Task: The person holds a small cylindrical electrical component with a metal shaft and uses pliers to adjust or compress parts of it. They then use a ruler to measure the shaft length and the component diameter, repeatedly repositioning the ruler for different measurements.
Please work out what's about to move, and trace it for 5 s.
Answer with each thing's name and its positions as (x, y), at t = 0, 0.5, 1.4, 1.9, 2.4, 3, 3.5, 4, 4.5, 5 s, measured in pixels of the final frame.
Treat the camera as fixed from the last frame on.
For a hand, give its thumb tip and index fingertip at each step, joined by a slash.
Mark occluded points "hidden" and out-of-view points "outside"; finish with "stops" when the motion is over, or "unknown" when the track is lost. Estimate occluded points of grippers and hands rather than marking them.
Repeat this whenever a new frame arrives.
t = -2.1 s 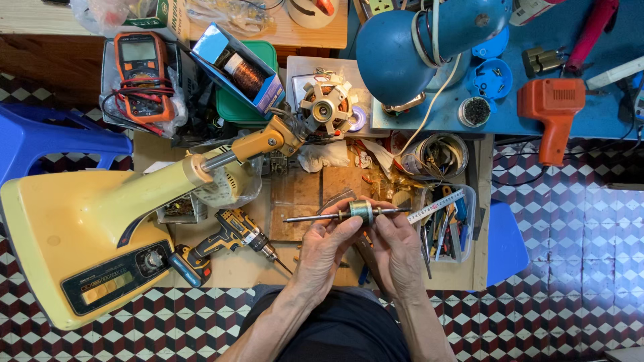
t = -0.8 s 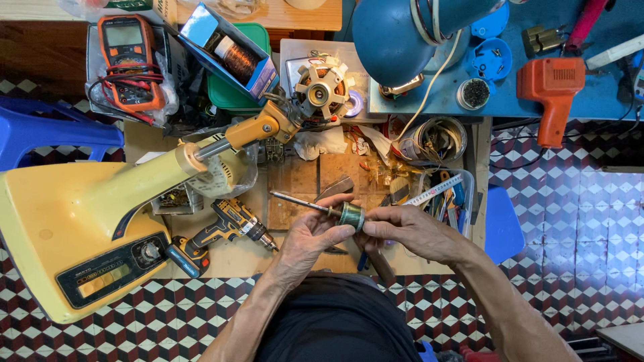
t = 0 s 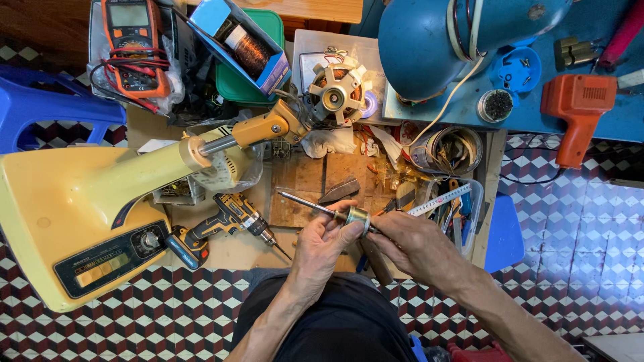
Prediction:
metal motor rotor with shaft: (357, 218) (357, 210) (357, 193) (378, 164) (377, 151) (374, 156) (376, 157) (379, 161) (377, 163) (384, 171)
left hand: (356, 227)/(354, 203) (359, 219)/(353, 195) (348, 186)/(358, 192) (364, 154)/(372, 161) (365, 141)/(375, 150) (367, 147)/(368, 156) (364, 146)/(372, 157) (367, 149)/(376, 158) (376, 153)/(377, 161) (381, 171)/(382, 167)
right hand: (371, 241)/(370, 229) (377, 237)/(382, 218) (377, 210)/(381, 195) (395, 169)/(394, 158) (392, 159)/(397, 149) (389, 164)/(397, 152) (394, 169)/(397, 145) (393, 173)/(395, 161) (392, 176)/(396, 162) (401, 184)/(400, 170)

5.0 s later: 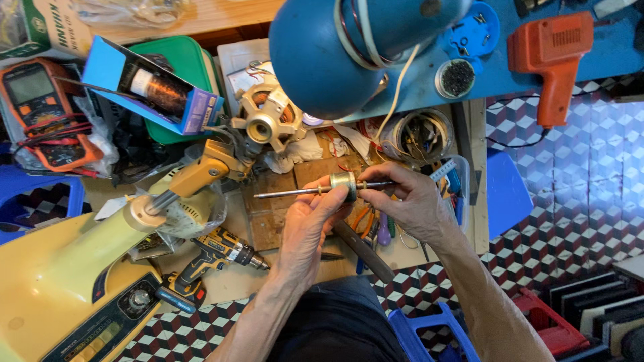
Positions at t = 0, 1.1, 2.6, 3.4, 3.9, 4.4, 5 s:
metal motor rotor with shaft: (343, 187) (309, 238) (308, 218) (305, 222) (303, 223) (313, 224) (313, 226)
yellow-handled needle-nose pliers: (327, 256) (312, 259) (343, 236) (339, 237) (340, 240) (350, 238) (351, 239)
left hand: (336, 194)/(342, 181) (298, 231)/(308, 218) (325, 226)/(317, 202) (334, 228)/(319, 224) (330, 236)/(315, 229) (325, 236)/(321, 208) (331, 236)/(317, 206)
right hand: (365, 196)/(363, 179) (327, 251)/(324, 263) (347, 253)/(349, 238) (342, 250)/(340, 228) (344, 258)/(341, 239) (361, 259)/(354, 229) (356, 257)/(355, 234)

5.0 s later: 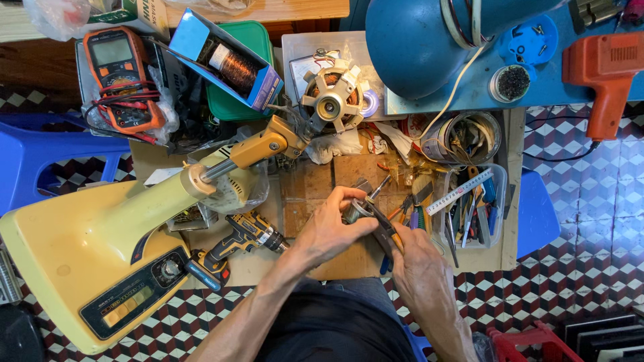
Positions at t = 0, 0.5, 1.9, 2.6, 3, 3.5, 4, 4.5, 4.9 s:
metal motor rotor with shaft: (356, 211) (356, 212) (353, 213) (355, 209) (352, 199) (360, 180) (373, 165) stops
yellow-handled needle-nose pliers: (389, 230) (387, 235) (381, 238) (383, 231) (400, 224) (404, 204) (410, 194) (408, 195) (420, 184)
left hand: (375, 222)/(361, 193) (382, 223)/(364, 212) (380, 224)/(364, 220) (382, 221)/(362, 204) (369, 210)/(359, 192) (376, 178)/(364, 170) (364, 150)/(383, 156) (369, 152)/(382, 157) (382, 162)/(377, 156)
right hand: (395, 247)/(394, 226) (393, 251)/(393, 232) (384, 250)/(384, 235) (387, 241)/(386, 231) (402, 236)/(398, 223) (403, 213)/(403, 204) (406, 202)/(403, 204) (405, 202)/(403, 200) (419, 191)/(419, 183)

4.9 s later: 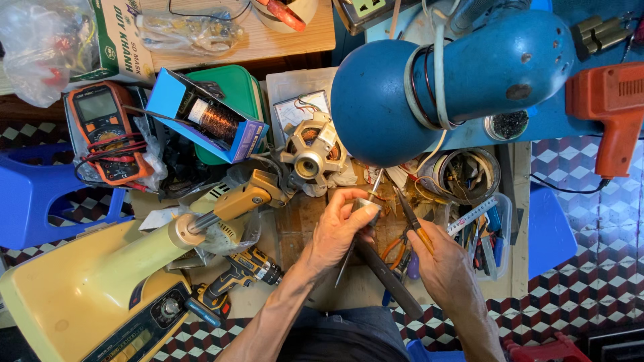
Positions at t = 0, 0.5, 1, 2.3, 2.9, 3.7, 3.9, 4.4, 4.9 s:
metal motor rotor with shaft: (365, 210) (366, 211) (361, 214) (361, 224) (361, 222) (359, 227) (359, 227) (363, 223) (356, 228)
yellow-handled needle-nose pliers: (416, 225) (413, 224) (400, 231) (394, 243) (397, 242) (395, 247) (394, 248) (399, 243) (395, 247)
left hand: (372, 209)/(369, 197) (384, 219)/(370, 196) (379, 224)/(367, 190) (389, 228)/(375, 221) (388, 233)/(369, 216) (386, 237)/(373, 228) (389, 237)/(374, 227) (391, 232)/(367, 207) (385, 240)/(374, 223)
right hand: (413, 235)/(414, 223) (407, 234)/(401, 229) (408, 246)/(407, 221) (398, 258)/(397, 236) stops

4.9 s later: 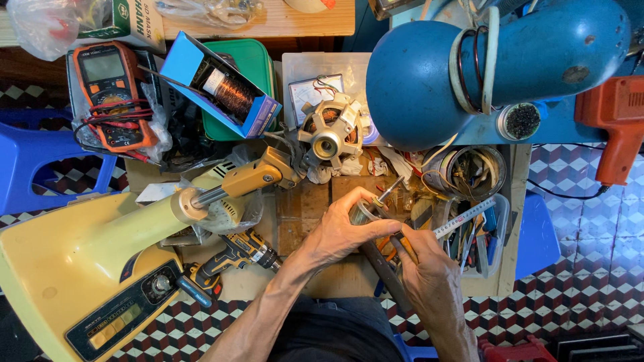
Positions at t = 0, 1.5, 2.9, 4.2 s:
metal motor rotor with shaft: (364, 214) (361, 217) (380, 207) (376, 190)
yellow-handled needle-nose pliers: (399, 236) (395, 238) (403, 260) (424, 289)
left hand: (394, 228)/(382, 211) (388, 225)/(379, 215) (408, 219)/(389, 191) (385, 206)/(388, 176)
right hand: (398, 246)/(400, 226) (395, 246)/(396, 228) (391, 250)/(389, 253) (406, 189)/(413, 161)

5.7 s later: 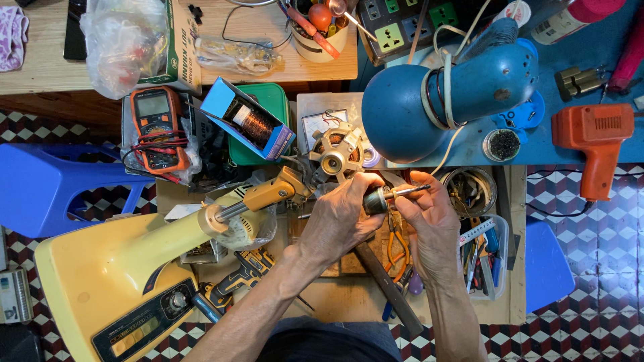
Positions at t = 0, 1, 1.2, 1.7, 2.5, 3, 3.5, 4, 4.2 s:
metal motor rotor with shaft: (375, 199) (375, 213) (375, 215) (381, 225) (382, 238) (371, 225) stops
left hand: (381, 212)/(373, 182) (393, 224)/(381, 200) (394, 224)/(383, 203) (397, 235)/(388, 209) (398, 249)/(389, 221) (390, 235)/(371, 207) stops
right hand: (400, 204)/(413, 176) (403, 214)/(407, 202) (399, 220)/(404, 210) (403, 223)/(407, 215) (403, 233)/(406, 227) (409, 227)/(404, 218) (414, 226)/(395, 220) (411, 227)/(389, 223) (410, 227)/(388, 222)

